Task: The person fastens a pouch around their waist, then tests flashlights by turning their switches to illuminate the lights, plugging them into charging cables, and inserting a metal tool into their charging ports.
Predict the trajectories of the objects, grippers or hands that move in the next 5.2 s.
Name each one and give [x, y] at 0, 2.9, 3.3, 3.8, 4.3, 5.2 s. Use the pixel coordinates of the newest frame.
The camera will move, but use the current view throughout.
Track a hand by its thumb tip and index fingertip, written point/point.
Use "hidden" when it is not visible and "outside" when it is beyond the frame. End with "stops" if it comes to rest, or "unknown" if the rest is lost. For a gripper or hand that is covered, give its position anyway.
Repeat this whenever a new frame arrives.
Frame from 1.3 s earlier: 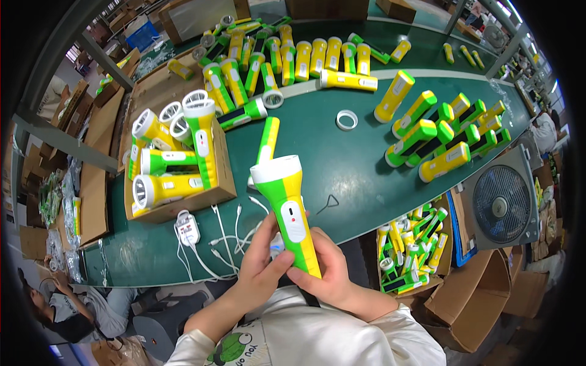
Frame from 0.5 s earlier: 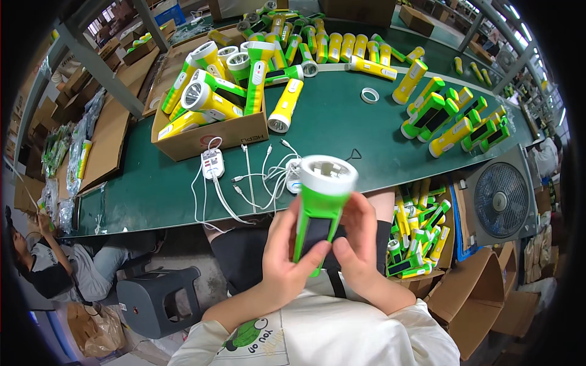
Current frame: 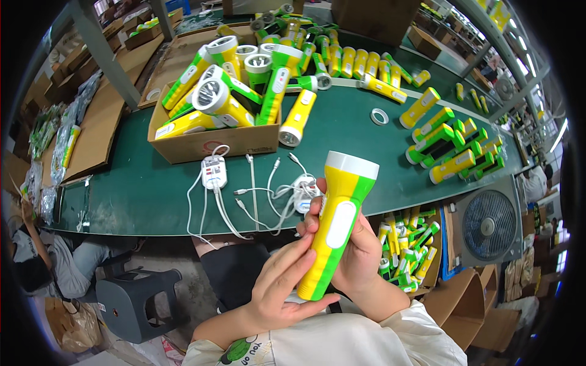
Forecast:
green and yellow flashlight: [336, 224] [323, 71] [318, 73] [325, 69] [318, 74] [329, 103]
right hand: [360, 209]/[322, 184] [330, 48]/[305, 51] [325, 49]/[299, 51] [329, 44]/[304, 49] [327, 49]/[300, 54] [375, 100]/[337, 57]

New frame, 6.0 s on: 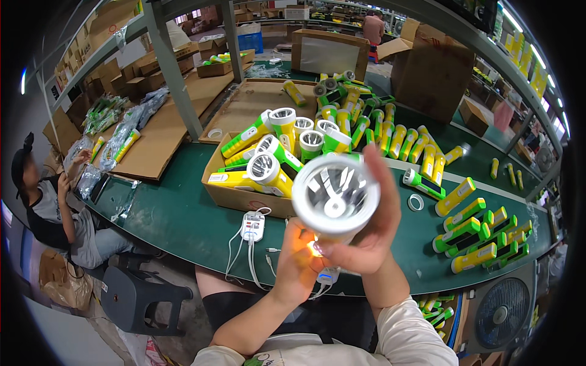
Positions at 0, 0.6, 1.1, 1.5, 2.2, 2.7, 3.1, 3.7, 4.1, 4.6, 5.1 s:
green and yellow flashlight: [330, 209] [372, 201] [328, 189] [366, 214] [366, 197] [386, 229] [368, 263] [335, 189] [327, 184] [323, 186] [344, 172]
left hand: [304, 248]/[309, 219] [286, 271]/[310, 226] [273, 237]/[255, 204] [220, 225]/[259, 209] [239, 213]/[288, 200] [265, 218]/[296, 204] [270, 237]/[287, 205] [355, 307]/[348, 250] [347, 223]/[310, 199] [328, 217]/[298, 206] [270, 270]/[267, 264]
right hand: [329, 244]/[367, 147] [398, 165]/[403, 145] [310, 216]/[399, 129] [390, 220]/[415, 173] [408, 182]/[431, 166] [399, 243]/[418, 193] [368, 304]/[481, 245] [348, 159]/[320, 164] [349, 156]/[319, 160] [343, 162]/[310, 169] [358, 145]/[333, 150]

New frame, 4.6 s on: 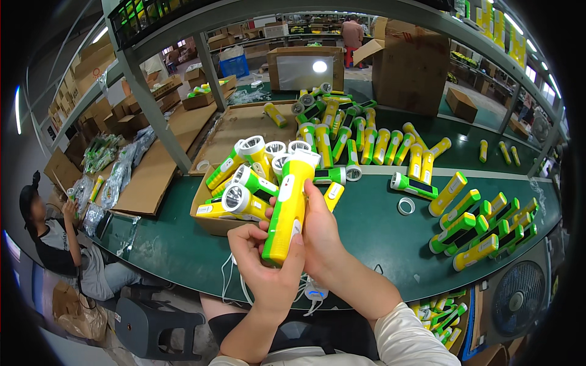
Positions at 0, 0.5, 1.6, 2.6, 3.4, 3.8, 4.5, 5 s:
green and yellow flashlight: [289, 209] [314, 190] [373, 193] [294, 227] [428, 164] [454, 178] [314, 219] [291, 307]
white charging cable: hidden [271, 299] [270, 303] [274, 270] [292, 281] [287, 274] [279, 282] [279, 282]
left hand: [295, 239]/[264, 231] [261, 290]/[258, 285] [267, 290]/[266, 274] [271, 242]/[265, 234] [295, 254]/[293, 243] [295, 248]/[297, 238] [345, 235]/[332, 194] [276, 282]/[305, 293]
right hand: [310, 181]/[277, 193] [326, 161]/[299, 171] [429, 178]/[360, 165] [277, 208]/[290, 213] [477, 166]/[434, 116] [489, 199]/[476, 152] [347, 198]/[337, 177] [380, 277]/[380, 268]

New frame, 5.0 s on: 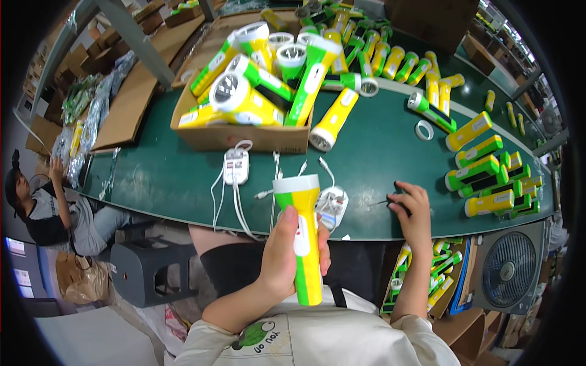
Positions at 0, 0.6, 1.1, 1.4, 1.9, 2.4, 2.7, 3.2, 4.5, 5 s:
green and yellow flashlight: [303, 238] [264, 228] [225, 299] [281, 308] [288, 276] [278, 280] [276, 272] [272, 288] [225, 231] [223, 223]
thin metal tool with triangular handle: [388, 200] [336, 295] [330, 287] [339, 268] [332, 256] [321, 251] [322, 253] [320, 251] [294, 269] [318, 274]
left hand: [284, 204]/[319, 220] [259, 245]/[273, 217] [280, 323]/[239, 285] [310, 308]/[308, 264] [319, 270]/[315, 227] [305, 259]/[299, 238] [299, 262]/[295, 242] [255, 244]/[293, 224] [210, 259]/[247, 218] [206, 233]/[238, 213]
right hand: [394, 206]/[395, 195] [344, 286]/[342, 285] [337, 288]/[336, 286] [345, 273]/[344, 272] [341, 262]/[337, 257] [325, 261]/[324, 244] [331, 244]/[314, 255] [322, 254]/[321, 257] [291, 269]/[299, 283] [327, 270]/[328, 278]

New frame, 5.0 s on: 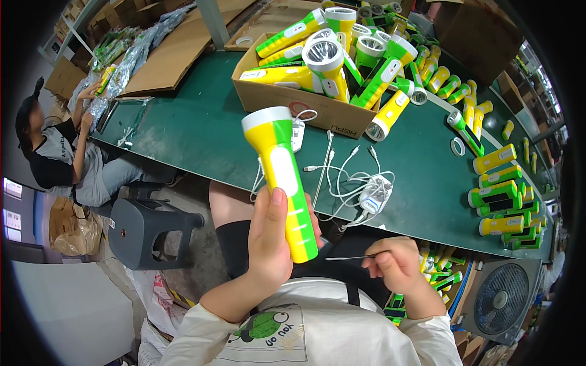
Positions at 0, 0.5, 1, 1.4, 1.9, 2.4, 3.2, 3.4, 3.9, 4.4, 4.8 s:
green and yellow flashlight: [284, 183] [297, 193] [316, 199] [326, 210] [301, 197] [307, 208] [322, 239] [327, 239] [322, 226] [322, 236] [336, 226]
thin metal tool with triangular handle: [357, 257] [347, 266] [342, 260] [354, 278] [331, 264] [326, 274] [363, 243] [363, 246] [356, 240] [366, 225] [366, 237]
left hand: [270, 188]/[297, 178] [277, 195]/[313, 191] [305, 229]/[314, 191] [308, 221]/[332, 203] [311, 210]/[308, 188] [299, 192]/[310, 196] [322, 223]/[337, 208] [327, 232]/[337, 211] [330, 235]/[318, 204] [315, 200]/[337, 238] [336, 223]/[334, 202]
right hand: [375, 251]/[370, 261] [351, 267]/[356, 258] [354, 243]/[350, 278] [369, 273]/[362, 267] [344, 255]/[341, 262] [329, 279]/[328, 260] [367, 253]/[369, 250] [368, 256]/[375, 250] [365, 241]/[359, 252] [374, 242]/[382, 226] [378, 230]/[373, 228]

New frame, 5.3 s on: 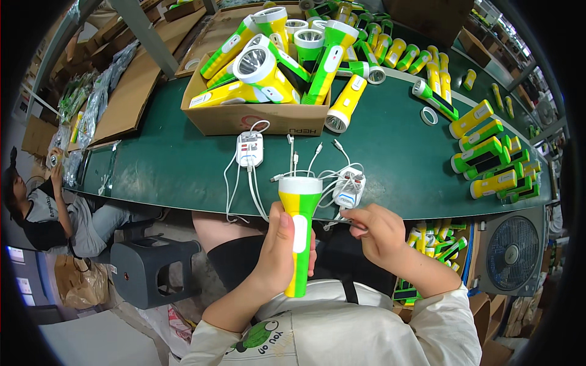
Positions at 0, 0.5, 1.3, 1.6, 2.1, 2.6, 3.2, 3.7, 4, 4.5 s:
green and yellow flashlight: [299, 235] [286, 214] [253, 238] [254, 211] [231, 192] [157, 141] [157, 129] [158, 128] [158, 121] [136, 88]
thin metal tool with triangular handle: [342, 221] [377, 232] [383, 182] [387, 173] [385, 165] [372, 130] [355, 125] [366, 121] stops
green and yellow flashlight: [351, 69] [351, 69] [351, 69] [351, 69] [351, 69] [351, 69] [351, 69] [351, 69] [344, 72] [407, 46]
left hand: [280, 211]/[302, 218] [297, 225]/[285, 199] [250, 198]/[305, 180] [235, 191]/[259, 168] [216, 183]/[212, 159] [169, 135]/[153, 128] [155, 121]/[158, 121] [159, 121]/[154, 115] [155, 132]/[149, 124] [341, 125]/[325, 76]
right hand: [349, 227]/[349, 212] [387, 211]/[364, 242] [397, 192]/[389, 183] [400, 178]/[389, 174] [399, 170]/[391, 167] [380, 126]/[379, 124] [364, 118]/[359, 122] [369, 116]/[375, 106] [364, 81]/[380, 74] [447, 45]/[443, 30]

